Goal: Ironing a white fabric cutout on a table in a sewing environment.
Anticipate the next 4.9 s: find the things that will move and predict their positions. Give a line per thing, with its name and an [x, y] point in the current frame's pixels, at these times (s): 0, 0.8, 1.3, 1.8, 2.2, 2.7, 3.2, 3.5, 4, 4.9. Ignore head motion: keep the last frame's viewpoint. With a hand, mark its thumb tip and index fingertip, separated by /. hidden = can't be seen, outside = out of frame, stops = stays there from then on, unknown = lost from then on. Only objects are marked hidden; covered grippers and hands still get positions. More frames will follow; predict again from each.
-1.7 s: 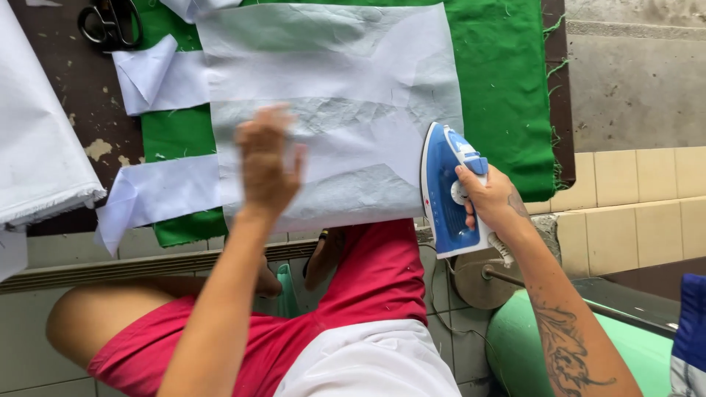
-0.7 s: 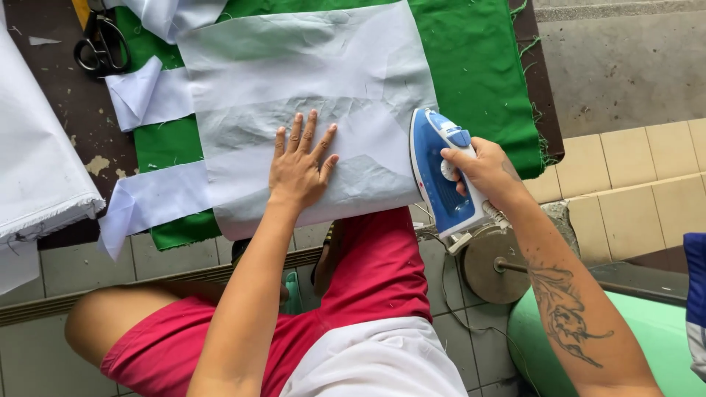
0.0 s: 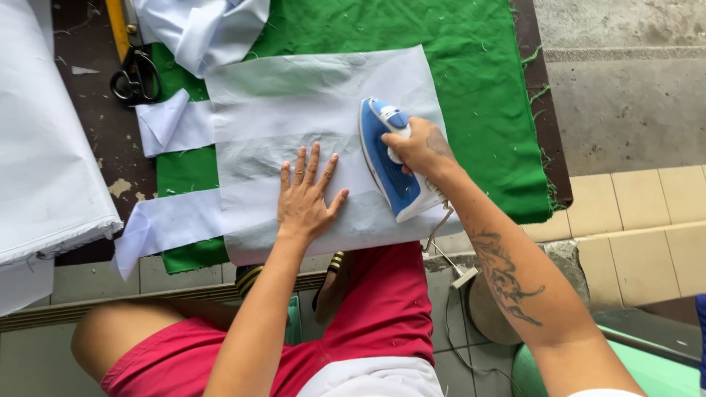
blue and white iron: [393, 160] [408, 85] [420, 74] [410, 124] [364, 183] [304, 193] [246, 211] [239, 236] [242, 209] [231, 159]
left hand: [348, 189]/[337, 154] [285, 208]/[255, 172] [226, 243]/[174, 221] [115, 336]/[71, 332] [121, 325]/[77, 323] [118, 325]/[76, 326] [121, 322]/[78, 321] [120, 327]/[76, 325] [112, 335]/[70, 336] [116, 330]/[74, 331]
right hand: [385, 138]/[400, 143] [413, 58]/[416, 64] [428, 52]/[428, 54] [412, 110]/[415, 112] [366, 176]/[363, 166] [308, 190]/[311, 181] [246, 209]/[248, 200] [239, 233]/[244, 220] [229, 200]/[244, 192] [216, 142]/[228, 145]

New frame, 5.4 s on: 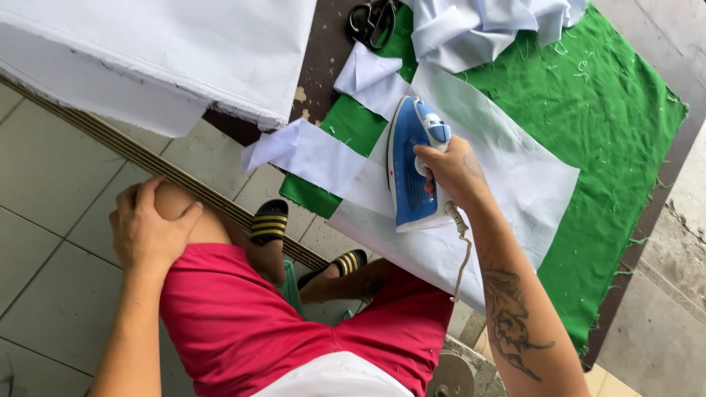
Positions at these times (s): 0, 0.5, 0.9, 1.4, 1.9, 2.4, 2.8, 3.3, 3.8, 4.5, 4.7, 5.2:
blue and white iron: [418, 165] [423, 130] [413, 163] [433, 141] [418, 125] [439, 133] [461, 126] [460, 126] [462, 139] [510, 187] [523, 199] [555, 206]
left hand: [196, 204]/[159, 175] [208, 200]/[170, 171] [214, 197]/[176, 168] [212, 197]/[175, 170] [203, 199]/[168, 174] [201, 203]/[164, 177] [199, 204]/[161, 178] [205, 200]/[167, 174] [198, 203]/[159, 179] [178, 214]/[141, 189] [180, 212]/[141, 188] [190, 207]/[153, 179]
right hand: [419, 143]/[428, 152] [427, 110]/[429, 122] [418, 151]/[421, 158] [449, 109]/[447, 122] [440, 86]/[430, 106] [452, 104]/[455, 124] [464, 114]/[475, 116] [462, 112]/[472, 115] [465, 120]/[476, 131] [519, 165]/[521, 184] [535, 177]/[537, 198] [570, 182]/[567, 203]

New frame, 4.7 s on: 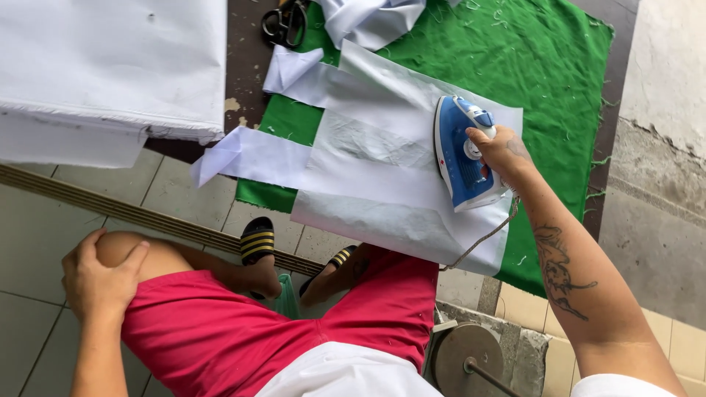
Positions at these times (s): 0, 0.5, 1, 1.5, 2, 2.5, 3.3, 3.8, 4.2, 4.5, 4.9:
blue and white iron: [467, 152] [500, 151] [520, 146] [563, 236] [512, 255] [522, 195] [543, 154] [515, 259] [510, 245] [568, 202] [622, 200]
left hand: [142, 244]/[102, 231] [154, 238]/[114, 222] [161, 229]/[122, 212] [157, 235]/[118, 218] [169, 228]/[133, 210] [170, 228]/[133, 209] [167, 223]/[135, 208] [172, 223]/[136, 204] [174, 227]/[139, 208] [167, 230]/[130, 211] [162, 230]/[127, 211]
right hand: [470, 128]/[479, 148] [506, 126]/[510, 145] [531, 118]/[531, 137] [565, 211]/[573, 227] [513, 245]/[527, 260] [526, 179]/[532, 191] [550, 136]/[556, 146] [527, 257]/[533, 261] [515, 241]/[528, 251] [569, 201]/[582, 203] [598, 211]/[626, 212]

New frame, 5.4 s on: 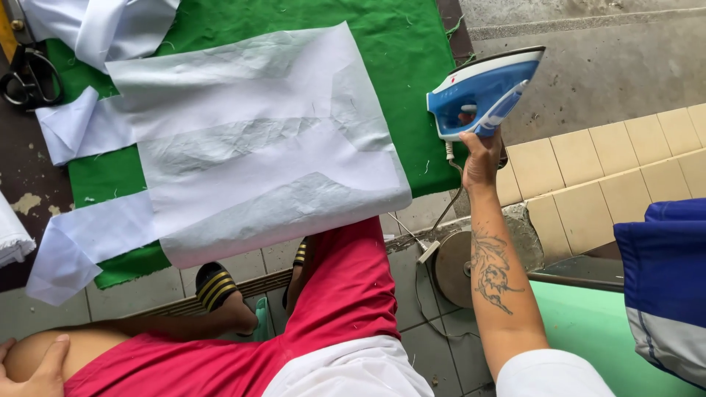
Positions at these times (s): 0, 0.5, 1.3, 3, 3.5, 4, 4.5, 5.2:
blue and white iron: [483, 95] [455, 177] [424, 233] hidden hidden [424, 232] [457, 93] [463, 99]
white fabric cutout with backing sheet: [256, 143] [256, 143] [256, 143] [256, 143] [256, 143] [256, 143] [256, 143] [276, 144]
left hand: [63, 336]/[15, 339] [322, 252]/[312, 233] [426, 271]/[415, 265] unknown
right hand: [460, 132]/[477, 111] [500, 160]/[490, 156] [472, 239]/[448, 227] unknown

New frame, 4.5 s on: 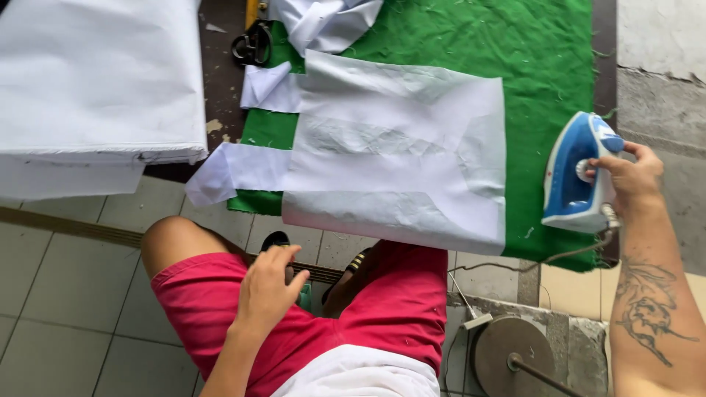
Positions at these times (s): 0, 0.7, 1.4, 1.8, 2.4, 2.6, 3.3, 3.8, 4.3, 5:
blue and white iron: [580, 174] [585, 181] [585, 181] [585, 181] [585, 181] [585, 181] [585, 181] [581, 175] [362, 158] [341, 164]
white fabric cutout with backing sheet: [397, 152] [394, 154] [461, 28] [372, 87] [352, 144] [351, 144] [344, 145] [321, 136] stops
left hand: [308, 274]/[301, 248] [319, 211]/[339, 198] outside [257, 149]/[274, 148] [305, 227]/[304, 225] [305, 231]/[287, 223] [332, 229]/[327, 193] [329, 228]/[326, 201] [324, 226]/[326, 206] [314, 228]/[323, 207]
right hand: [591, 162]/[615, 143] [538, 266]/[532, 258] [397, 243]/[386, 236] [450, 222]/[433, 205] [467, 263]/[467, 258] [466, 269]/[469, 277] [603, 194]/[643, 192] [581, 171]/[586, 168] [367, 154]/[377, 160] [339, 151]/[347, 152]

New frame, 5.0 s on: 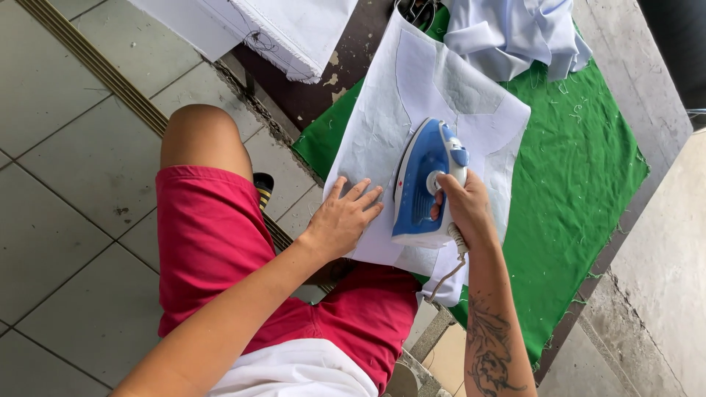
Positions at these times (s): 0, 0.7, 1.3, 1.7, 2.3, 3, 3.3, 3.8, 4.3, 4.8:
blue and white iron: [428, 184] [413, 228] [429, 189] [419, 200] [419, 201] [428, 205] [414, 205] [416, 231] [413, 250] [406, 269]
left hand: [360, 220]/[380, 207] [321, 202]/[334, 194] [212, 162]/[199, 135] [200, 161]/[191, 135] [210, 160]/[201, 135] stops
right hand: [441, 175]/[443, 179] [424, 226]/[426, 233] [445, 176]/[445, 194] [428, 190]/[430, 201] [429, 188]/[429, 205] [453, 195]/[445, 207] [433, 188]/[425, 203] [439, 213]/[432, 231] [426, 238]/[421, 258] [430, 256]/[420, 278]

